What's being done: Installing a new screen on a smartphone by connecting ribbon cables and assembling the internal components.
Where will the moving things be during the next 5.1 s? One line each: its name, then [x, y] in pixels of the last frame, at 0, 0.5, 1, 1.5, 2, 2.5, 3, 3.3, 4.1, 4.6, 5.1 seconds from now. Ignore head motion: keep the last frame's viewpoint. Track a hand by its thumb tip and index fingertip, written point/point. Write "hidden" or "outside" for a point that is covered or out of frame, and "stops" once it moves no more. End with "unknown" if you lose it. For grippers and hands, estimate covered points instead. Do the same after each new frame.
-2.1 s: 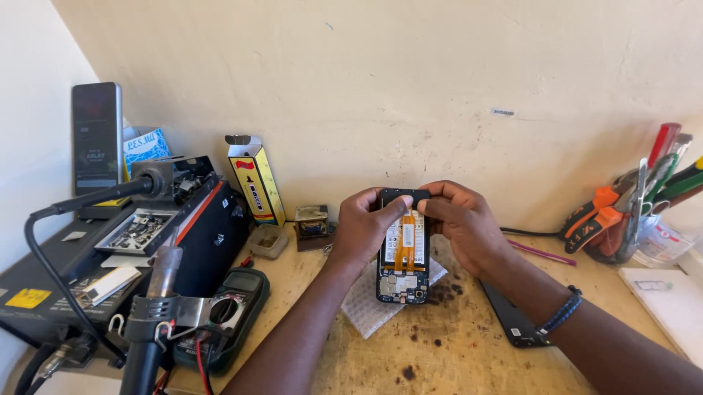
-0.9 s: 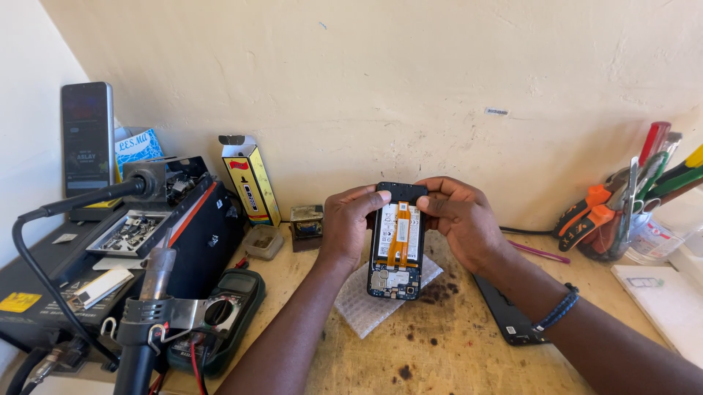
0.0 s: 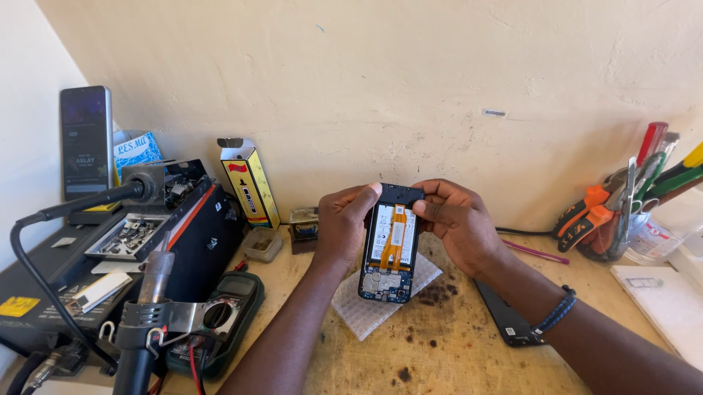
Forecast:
opened smartphone with orange ribbon cable: [391, 245] [387, 246] [383, 243] [384, 240] [377, 262] [376, 261] [374, 261] [375, 254] [376, 247] [384, 256] [390, 271]
left hand: [374, 190]/[383, 194] [374, 188]/[384, 195] [370, 183]/[383, 190] [386, 194]/[392, 196] [391, 218]/[399, 218] [396, 213]/[401, 219] [393, 209]/[398, 217] [394, 210]/[396, 214] [389, 214]/[391, 209] [390, 216]/[393, 221] [376, 240]/[377, 249]
right hand: [415, 204]/[408, 191] [413, 204]/[407, 190] [419, 197]/[402, 190] [418, 202]/[405, 195] [407, 216]/[397, 213] [407, 215]/[395, 214] [405, 218]/[392, 210] [414, 216]/[396, 201] [422, 212]/[398, 202] [414, 225]/[404, 213] [411, 241]/[408, 235]

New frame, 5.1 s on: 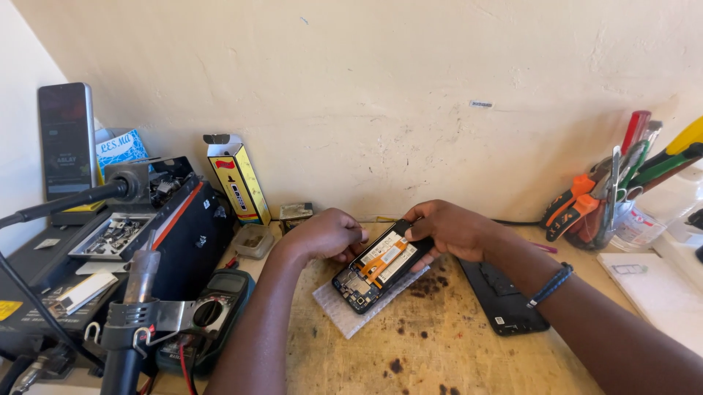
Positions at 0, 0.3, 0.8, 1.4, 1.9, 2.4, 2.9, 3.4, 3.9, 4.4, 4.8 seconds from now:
opened smartphone with orange ribbon cable: [381, 264] [378, 279] [401, 272] [393, 268] [393, 268] [393, 268] [393, 268] [393, 268] [396, 261] [382, 217] [382, 215]
small black plastic motherboard cover: [498, 281] [498, 281] [498, 281] [500, 284] [499, 280] [461, 250] [361, 183] [362, 204] [348, 221] [340, 170] [359, 169]
left hand: [367, 235]/[368, 244] [392, 251]/[377, 242] [412, 312]/[397, 236] [410, 257]/[404, 231] [381, 215]/[388, 209] [375, 205]/[380, 203] [360, 185]/[361, 191] [360, 202]/[359, 211] [347, 211]/[343, 227] [330, 166]/[334, 176] [359, 178]/[352, 173]
right hand: [402, 234]/[399, 229] [395, 242]/[403, 242] [404, 230]/[420, 245] [500, 293]/[484, 254] [500, 283]/[482, 251] [462, 238]/[456, 231] [388, 237]/[382, 206] [399, 301]/[383, 245] [402, 287]/[390, 242] [375, 253]/[387, 208] [353, 241]/[391, 202]

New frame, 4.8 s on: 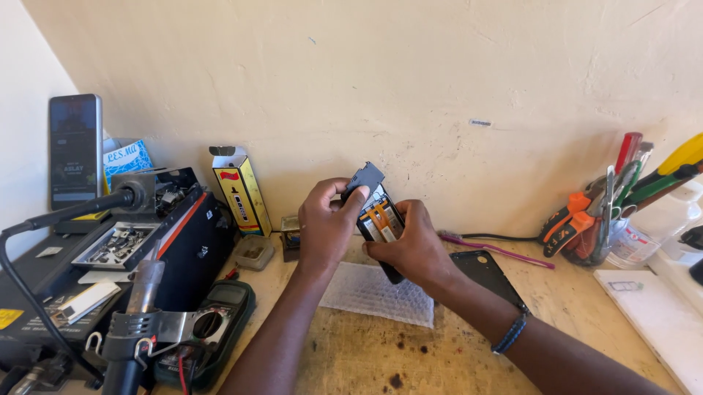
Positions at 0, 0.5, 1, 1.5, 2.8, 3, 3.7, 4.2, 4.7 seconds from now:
opened smartphone with orange ribbon cable: [383, 227] [384, 244] [389, 244] [389, 245] [390, 246] [390, 247] [388, 244] [387, 242] [384, 239]
small black plastic motherboard cover: [364, 182] [374, 188] [391, 194] [396, 194] [386, 207] [385, 207] [383, 205] [380, 202] [375, 199]
left hand: [362, 190]/[355, 186] [371, 196]/[365, 190] [369, 185]/[370, 179] [346, 183]/[395, 180] [357, 190]/[390, 185] [383, 202]/[391, 187] [378, 204]/[383, 192] [377, 202]/[382, 193] [372, 199]/[377, 190]
right hand: [355, 253]/[392, 214] [375, 214]/[390, 188] [402, 190]/[398, 184] [410, 185]/[410, 182] [403, 205]/[407, 194] [402, 205]/[407, 192] [400, 210]/[394, 195] [400, 205]/[392, 196] [391, 209]/[383, 189]

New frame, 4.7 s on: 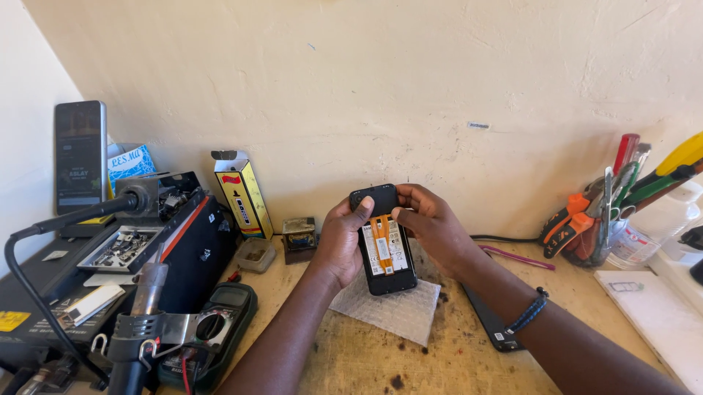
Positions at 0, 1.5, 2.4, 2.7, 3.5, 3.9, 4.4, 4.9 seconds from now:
small black plastic motherboard cover: [375, 201] [387, 204] stops
left hand: [371, 201]/[377, 192] [379, 202]/[385, 188] [372, 198]/[380, 188] [380, 219]/[382, 205] [379, 217]/[379, 204] [380, 222]/[380, 205] [377, 211]/[376, 198] [373, 208]/[373, 194]
right hand: [391, 210]/[383, 191] [406, 196]/[400, 190] [405, 197]/[401, 192] [407, 197]/[402, 192] [400, 223]/[392, 203] [397, 219]/[389, 201] [400, 221]/[395, 203] [400, 222]/[396, 204]

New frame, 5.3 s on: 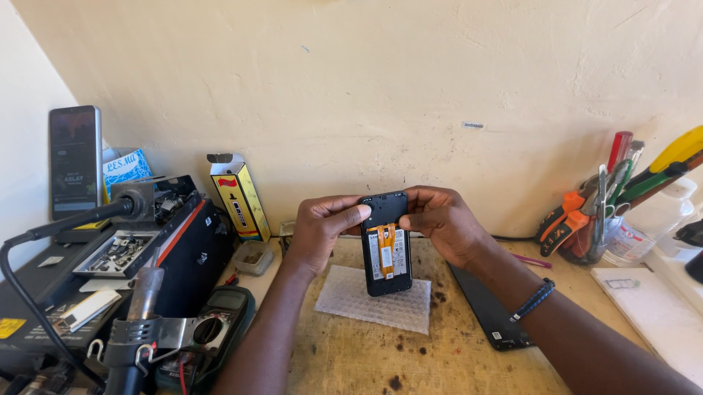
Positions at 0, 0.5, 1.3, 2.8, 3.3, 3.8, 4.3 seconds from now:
opened smartphone with orange ribbon cable: [386, 244] [386, 244] [384, 244] [384, 244] [398, 227] [410, 232] [407, 292]
small black plastic motherboard cover: [384, 208] [384, 208] [383, 208] [381, 209] [386, 188] [386, 193] [367, 278]
bubble wrap sheet: [373, 300] [373, 300] [373, 300] [373, 300] [373, 300] [399, 306] [389, 315]
left hand: [368, 212]/[368, 195] [368, 221]/[370, 199] [360, 206]/[364, 192] [359, 205]/[364, 193] [347, 202]/[360, 208] [385, 299]/[389, 273] [355, 252]/[367, 251]
right hand: [396, 222]/[391, 202] [396, 222]/[391, 204] [395, 223]/[389, 203] [400, 210]/[388, 204] [397, 199]/[388, 189] [403, 200]/[393, 195] [378, 266]/[368, 267]

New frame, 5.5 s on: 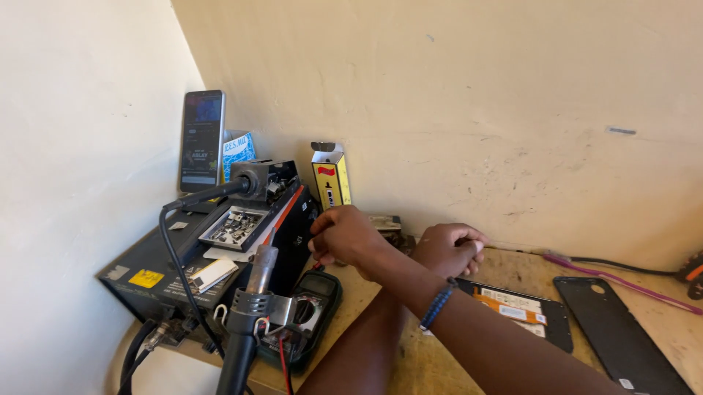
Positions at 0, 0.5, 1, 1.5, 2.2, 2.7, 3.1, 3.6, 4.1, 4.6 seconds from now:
black phone back cover: [618, 337] [618, 337] [618, 337] [618, 337] [618, 337] [618, 337] [618, 337] [618, 337] [618, 337] [607, 317]
left hand: [476, 244]/[485, 242] [477, 247]/[486, 245] [476, 249]/[487, 247] [477, 250]/[488, 248] [477, 251]/[487, 249] [477, 250]/[486, 249] [478, 250]/[487, 248] [480, 251]/[480, 252] [501, 275]/[500, 281] [532, 282]/[534, 279]
right hand: [316, 246]/[310, 235] [298, 247]/[296, 242] [298, 250]/[299, 244] [300, 253]/[293, 245] [299, 250]/[292, 246] [303, 245]/[296, 240] [306, 240]/[300, 236] [424, 206]/[418, 202] [546, 245]/[539, 247] [587, 236]/[578, 242]

